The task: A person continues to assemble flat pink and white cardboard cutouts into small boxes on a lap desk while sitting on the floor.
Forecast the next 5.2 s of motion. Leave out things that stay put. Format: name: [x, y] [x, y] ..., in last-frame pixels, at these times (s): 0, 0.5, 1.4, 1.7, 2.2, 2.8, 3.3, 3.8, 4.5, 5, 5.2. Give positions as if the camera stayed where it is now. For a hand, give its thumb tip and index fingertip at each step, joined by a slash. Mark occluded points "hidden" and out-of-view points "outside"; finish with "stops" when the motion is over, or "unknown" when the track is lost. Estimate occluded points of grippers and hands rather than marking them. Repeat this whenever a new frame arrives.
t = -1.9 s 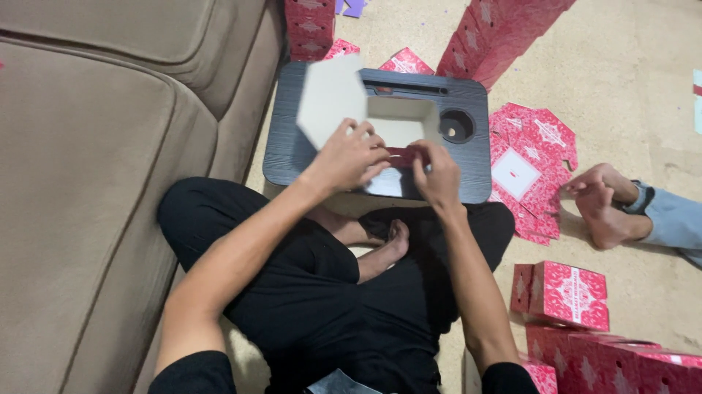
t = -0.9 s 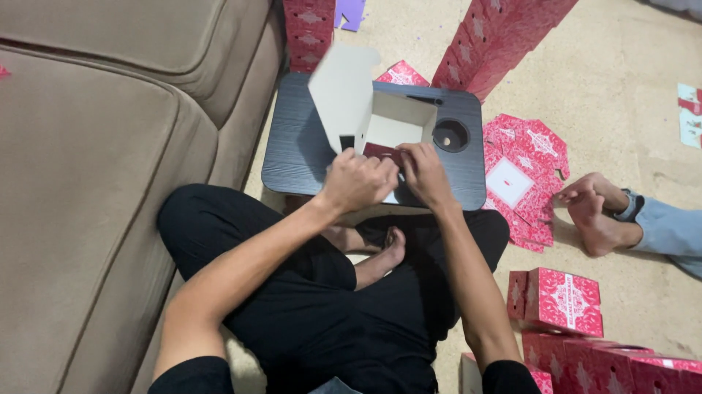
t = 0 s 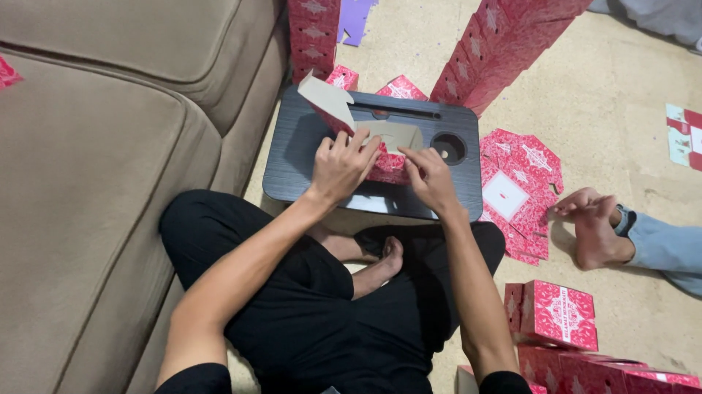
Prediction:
pink patterned cardboard box with lid: [375, 142] [376, 144] [378, 144] [380, 142] [385, 140] [394, 140] [399, 141] [398, 145] [393, 153] stops
left hand: [381, 151]/[377, 139] [387, 148]/[369, 144] [381, 150]/[394, 148] [380, 152]/[394, 151] [388, 161]/[403, 158] [388, 173]/[410, 166] [375, 161]/[385, 153] [367, 146]/[358, 142] [366, 147]/[359, 138] [364, 146]/[346, 112] [364, 145]/[347, 108]
right hand: [406, 162]/[398, 149] [400, 166]/[393, 153] [412, 166]/[402, 157] [410, 167]/[401, 159] [403, 170]/[403, 162] [401, 180]/[400, 181] [377, 181]/[372, 176] [389, 166]/[386, 160] [426, 152]/[430, 140] [423, 152]/[431, 137] [420, 153]/[428, 136]

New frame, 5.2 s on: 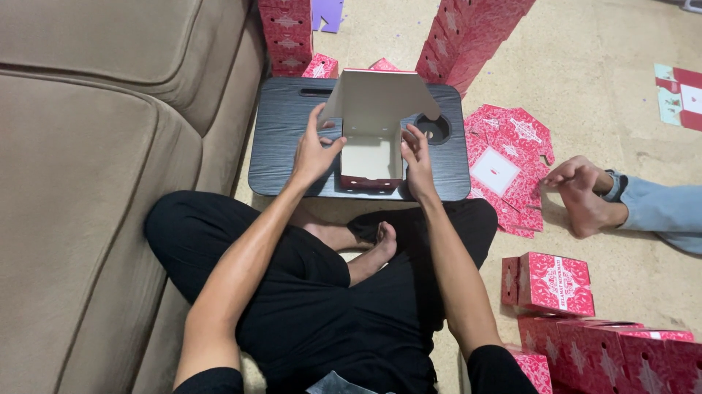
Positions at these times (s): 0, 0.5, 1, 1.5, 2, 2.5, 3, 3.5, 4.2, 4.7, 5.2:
left hand: [343, 140]/[322, 104] [345, 129]/[327, 107] [333, 116]/[332, 111] [340, 129]/[342, 115] [341, 128]/[336, 106] [344, 134]/[325, 109] [349, 151]/[344, 121] [341, 161]/[354, 133] [356, 173]/[352, 140] [356, 166]/[355, 144] [356, 164]/[354, 152]
right hand: [403, 143]/[409, 124] [432, 142]/[439, 122] [459, 134]/[442, 112] [432, 159]/[417, 134] [431, 157]/[421, 128] [416, 154]/[419, 124] [392, 155]/[406, 125] [409, 163]/[406, 130] [393, 170]/[393, 150] [395, 169]/[391, 151] [391, 177]/[391, 155]

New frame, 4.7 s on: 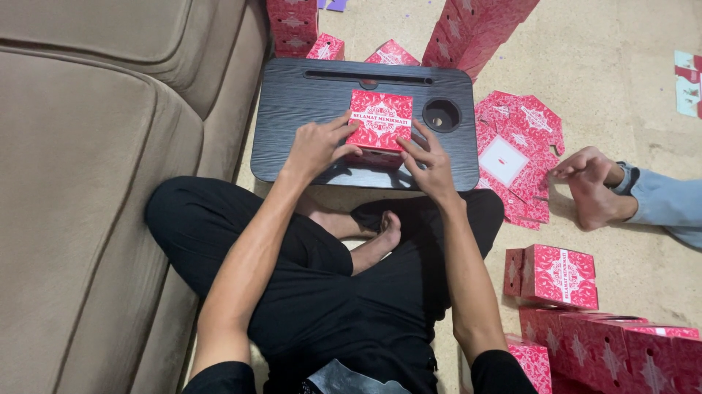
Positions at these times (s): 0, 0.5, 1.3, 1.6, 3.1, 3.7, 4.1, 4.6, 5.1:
pink patterned cardboard box with lid: [380, 126] [381, 126] [383, 122] [379, 124] [41, 240] stops
left hand: [362, 150]/[362, 126] [362, 148]/[360, 135] [368, 150]/[361, 113] [358, 156]/[360, 114] [69, 316]/[34, 373] [267, 230]/[275, 221] [297, 231]/[300, 218] [333, 222]/[338, 197] [332, 224]/[333, 204]
right hand: [403, 154]/[399, 135] [397, 162]/[399, 139] [403, 152]/[420, 121] [432, 148]/[414, 120] [442, 154]/[430, 151] [483, 193]/[493, 176] [472, 183]/[478, 176] [461, 188]/[465, 181] [477, 175]/[476, 172]

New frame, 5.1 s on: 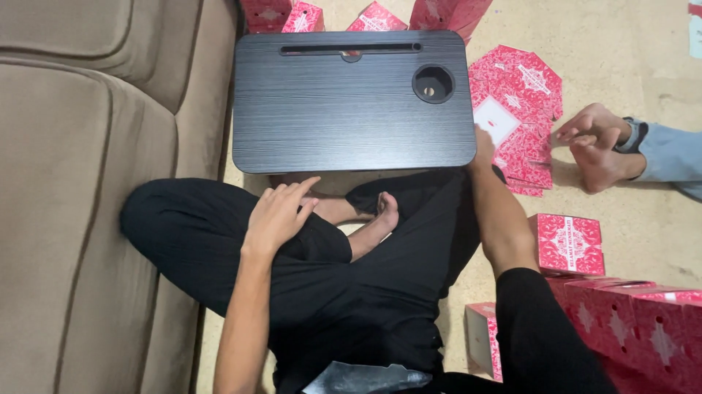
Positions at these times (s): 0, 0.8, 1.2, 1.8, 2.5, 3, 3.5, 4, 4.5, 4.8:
flat pink and white cardboard cutout: [505, 118] [605, 88] [507, 113] [362, 188] [373, 187] [368, 174] [359, 170] [355, 172] stops
left hand: [316, 204]/[316, 183] [316, 207]/[316, 185] [317, 201]/[318, 180] [331, 184]/[335, 168] [381, 117]/[369, 89] [361, 114]/[372, 97] [362, 110]/[361, 101] [364, 110]/[361, 100] [358, 107]/[357, 99] [353, 107]/[352, 88]
right hand: [469, 138]/[467, 135] [637, 99]/[627, 100] [502, 217]/[503, 203] [377, 258]/[380, 262] [386, 269]/[392, 271] [377, 269]/[381, 276] [392, 216]/[384, 226] [375, 107]/[373, 77] [366, 107]/[360, 71] [366, 106]/[359, 78]

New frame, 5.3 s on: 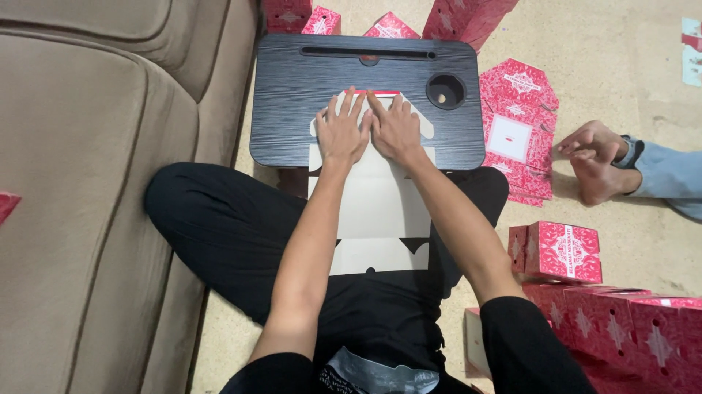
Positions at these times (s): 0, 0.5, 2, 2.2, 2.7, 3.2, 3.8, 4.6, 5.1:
left hand: [369, 112]/[364, 96] [357, 107]/[358, 93] [387, 123]/[373, 92] [387, 123]/[364, 95] [387, 122]/[364, 96] [387, 120]/[365, 96] stops
right hand: [374, 113]/[368, 93] [384, 107]/[381, 94] [395, 114]/[386, 94] [392, 113]/[382, 97] [393, 115]/[380, 96] [391, 116]/[380, 97] stops

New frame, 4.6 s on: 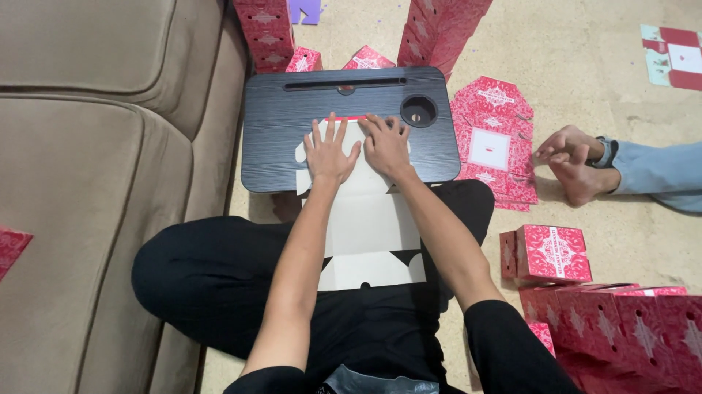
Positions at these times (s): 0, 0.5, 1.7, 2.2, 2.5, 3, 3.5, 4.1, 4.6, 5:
left hand: [360, 143]/[345, 122] [362, 144]/[347, 124] [349, 146]/[358, 120] [352, 143]/[342, 115] [351, 145]/[354, 133] [360, 148]/[353, 133] [373, 151]/[352, 131] [351, 143]/[359, 131] stops
right hand: [370, 139]/[359, 123] [368, 139]/[357, 121] [365, 137]/[360, 124] [367, 138]/[362, 126] [368, 136]/[366, 123] [373, 132]/[384, 125] [407, 111]/[391, 109] [368, 137]/[368, 125] [364, 131]/[369, 112] [365, 148]/[366, 143]

